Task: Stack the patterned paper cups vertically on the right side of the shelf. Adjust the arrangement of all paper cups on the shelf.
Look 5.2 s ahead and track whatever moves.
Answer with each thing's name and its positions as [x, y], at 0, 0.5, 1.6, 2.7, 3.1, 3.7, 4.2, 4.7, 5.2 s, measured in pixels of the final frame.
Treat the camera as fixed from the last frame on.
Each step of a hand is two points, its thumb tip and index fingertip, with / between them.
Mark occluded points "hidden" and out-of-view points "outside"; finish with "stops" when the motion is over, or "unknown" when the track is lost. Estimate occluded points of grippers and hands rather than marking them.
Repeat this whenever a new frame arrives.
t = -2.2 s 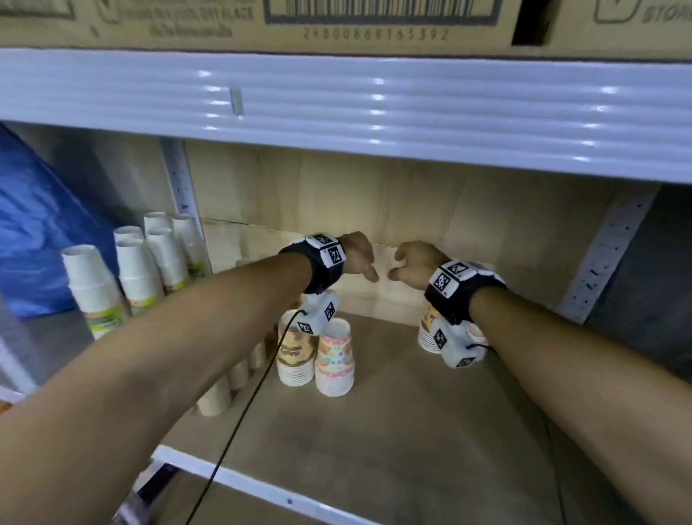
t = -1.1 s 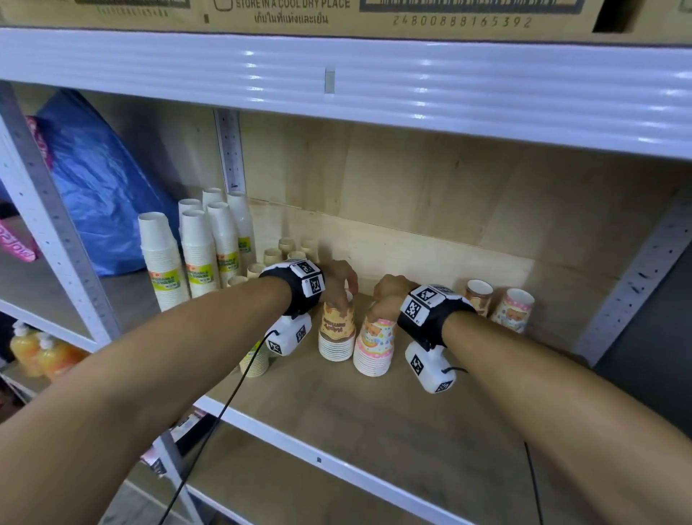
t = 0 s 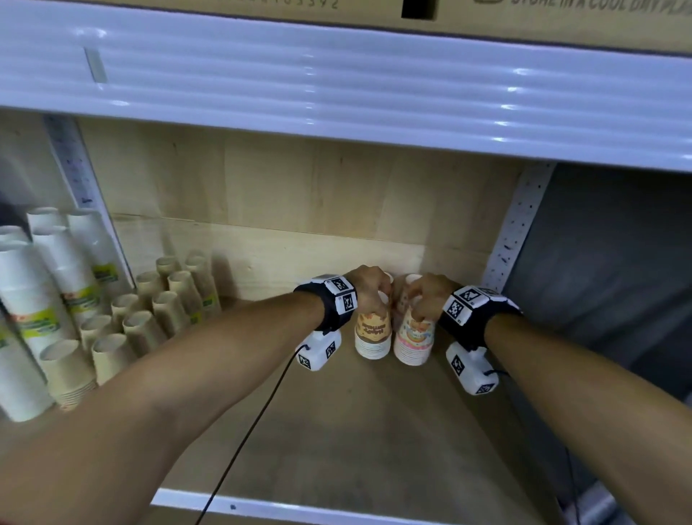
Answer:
brown patterned paper cup stack: [373, 328] [378, 331] [349, 333] stops
pink patterned paper cup stack: [414, 334] [415, 335] [367, 344] stops
tan paper cup stack: [68, 373] [68, 373] [68, 373] [58, 415] [59, 413] [175, 360] [255, 294] [267, 287] [265, 286]
tan paper cup stack: [112, 357] [112, 357] [112, 357] [114, 400] [113, 400] [217, 348] [283, 296] [287, 288] [286, 287]
left hand: [387, 312]/[387, 295] [394, 311]/[391, 302] [298, 276]/[296, 258] [73, 363]/[85, 333] [74, 366]/[88, 346] [192, 313]/[199, 303] [266, 267]/[267, 258] [280, 260]/[279, 257] [274, 252]/[274, 252]
right hand: [413, 315]/[410, 303] [413, 314]/[406, 302] [320, 285]/[320, 261] [88, 356]/[96, 346] [104, 355]/[104, 348] [215, 306]/[210, 296] [293, 270]/[294, 261] [297, 264]/[295, 259] [293, 261]/[294, 254]

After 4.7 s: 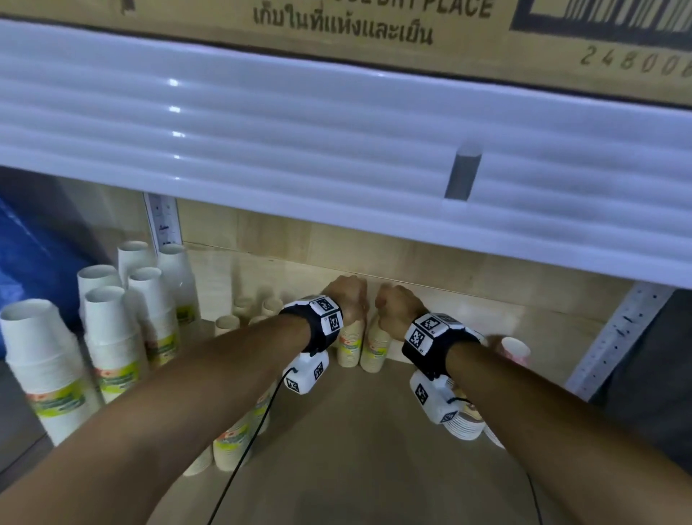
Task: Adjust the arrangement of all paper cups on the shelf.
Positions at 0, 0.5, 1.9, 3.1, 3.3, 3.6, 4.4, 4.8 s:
tan paper cup stack: [349, 341] [351, 341] [350, 323] stops
tan paper cup stack: [198, 461] [198, 461] [179, 440] [302, 387] [324, 376] [344, 361] stops
tan paper cup stack: [231, 444] [231, 444] [227, 433] [352, 395] [381, 384] [402, 361] [403, 348] [402, 348]
left hand: [363, 309]/[361, 305] [361, 302]/[358, 301] [186, 407]/[198, 388] [312, 354]/[319, 342] [336, 348]/[341, 337] [356, 336]/[358, 326] [363, 328]/[364, 318] [367, 331]/[363, 315]
right hand: [385, 317]/[380, 311] [380, 314]/[377, 304] [209, 392]/[219, 374] [344, 357]/[361, 344] [378, 347]/[390, 340] [400, 325]/[415, 319] [396, 313]/[408, 314] [406, 304]/[411, 304]

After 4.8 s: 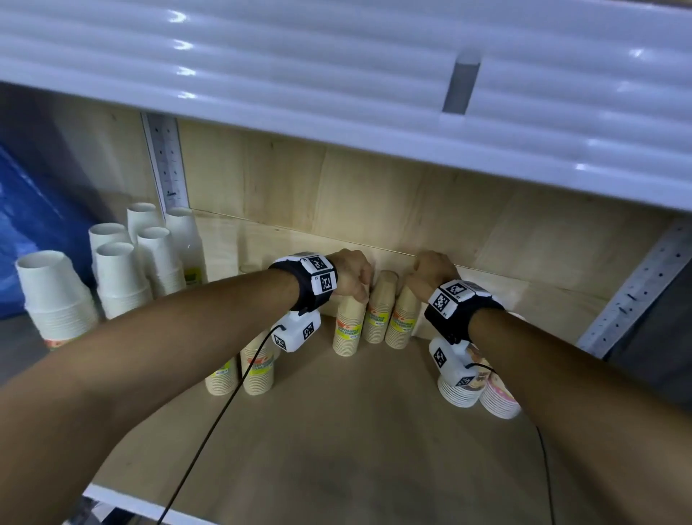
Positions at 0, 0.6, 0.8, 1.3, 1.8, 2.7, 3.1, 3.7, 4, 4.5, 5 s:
tan paper cup stack: [403, 317] [406, 307] [406, 303] [408, 294] stops
tan paper cup stack: [222, 377] [222, 377] [222, 377] [205, 367] [208, 368] [355, 345] [378, 330] [376, 333] [377, 330] [375, 334] hidden
tan paper cup stack: [258, 366] [258, 366] [258, 366] [251, 363] [254, 363] [393, 350] [411, 343] [403, 339] [404, 336] [395, 359] hidden
left hand: [369, 300]/[366, 285] [279, 283]/[279, 270] [239, 290]/[248, 274] [222, 322]/[226, 310] [225, 321]/[235, 309] [369, 305]/[379, 299] [391, 300]/[395, 299] [391, 308]/[393, 301] [395, 294]/[390, 288] [333, 255]/[331, 240] [254, 271]/[244, 265]
right hand: [409, 275]/[414, 276] [334, 257]/[335, 256] [272, 277]/[275, 270] [234, 326]/[238, 313] [246, 332]/[254, 318] [384, 316]/[399, 304] [410, 312]/[419, 306] [397, 309]/[404, 301] [392, 292]/[405, 291] [345, 259]/[355, 255] [257, 288]/[270, 278]

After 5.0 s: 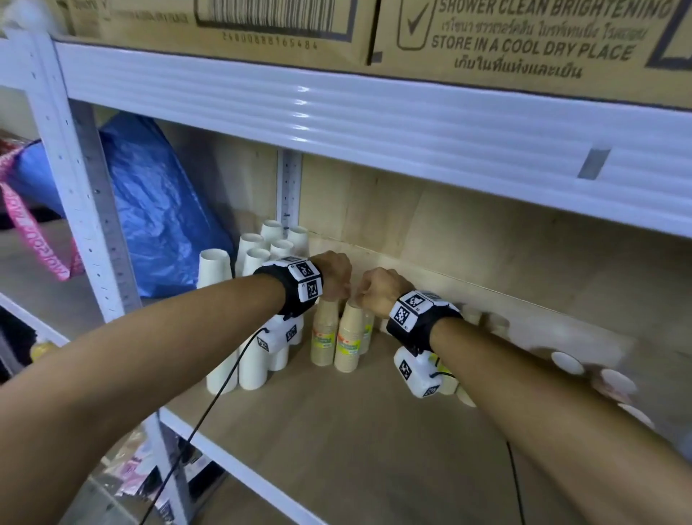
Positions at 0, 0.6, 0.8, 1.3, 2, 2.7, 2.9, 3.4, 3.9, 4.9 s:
tan paper cup stack: [323, 333] [321, 338] [321, 339] [371, 347] [420, 370] [421, 367] [416, 379] stops
tan paper cup stack: [348, 339] [346, 342] [347, 343] [396, 361] [450, 382] [451, 381] [437, 390] [437, 390] [437, 390] hidden
tan paper cup stack: hidden hidden hidden hidden [334, 310] [334, 310] [334, 310] [334, 310] [320, 315] [350, 357]
tan paper cup stack: hidden hidden hidden hidden [358, 310] [358, 310] [358, 310] [358, 310] [338, 317] [377, 367]
left hand: [350, 286]/[342, 279] [339, 296]/[340, 299] [341, 300]/[340, 302] [388, 317]/[394, 308] [439, 343]/[443, 338] [444, 323]/[445, 314] [427, 298]/[426, 287] [358, 277]/[357, 259] [350, 293]/[349, 287] [381, 324]/[384, 308]
right hand: [351, 301]/[362, 294] [347, 307]/[352, 311] [349, 315]/[352, 312] [399, 324]/[408, 315] [455, 345]/[459, 342] [458, 330]/[464, 328] [448, 308]/[455, 301] [377, 286]/[389, 266] [352, 294]/[358, 290] [395, 328]/[399, 316]

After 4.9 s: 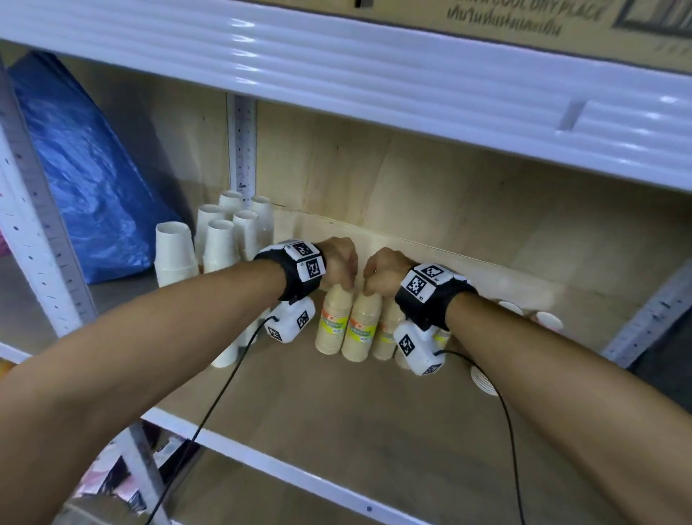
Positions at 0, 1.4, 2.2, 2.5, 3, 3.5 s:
tan paper cup stack: [334, 319] [417, 357] stops
tan paper cup stack: [361, 326] [447, 347] [442, 358] stops
tall white paper cup stack: [176, 262] [176, 262] [176, 262] [176, 262] [176, 262] [166, 320]
tall white paper cup stack: [221, 251] [221, 251] [221, 251] [221, 251] [221, 251] [201, 319]
left hand: [353, 289]/[354, 275] [442, 334]/[435, 324] [369, 240]/[364, 220] [264, 194]/[258, 178] [190, 232]/[189, 216] [181, 249]/[191, 234]
right hand: [366, 292]/[368, 280] [458, 315]/[455, 307] [369, 244]/[373, 226] [275, 215]/[279, 197] [206, 232]/[210, 216] [206, 245]/[215, 235]

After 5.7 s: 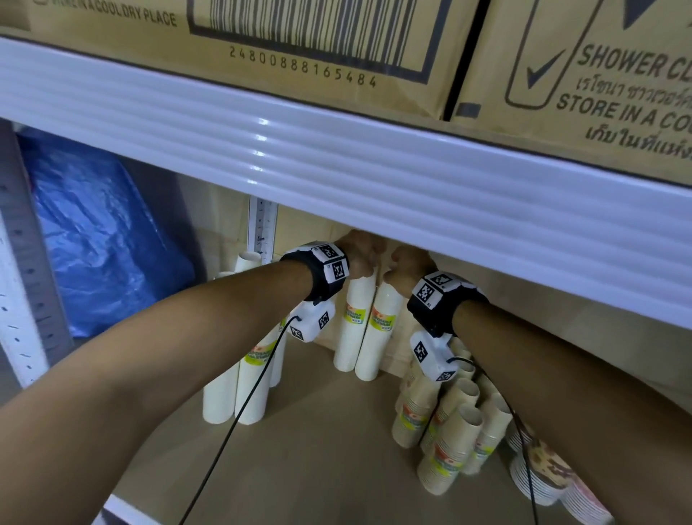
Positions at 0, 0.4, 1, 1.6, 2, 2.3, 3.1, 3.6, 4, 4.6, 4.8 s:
tall white paper cup stack: [220, 384] [220, 384] [220, 384] [196, 389] [223, 408] [282, 396] [345, 355] [344, 353] [314, 378] stops
tall white paper cup stack: [256, 377] [256, 377] [256, 377] [251, 372] [281, 382] [330, 380] [377, 358] [371, 362] [340, 396] stops

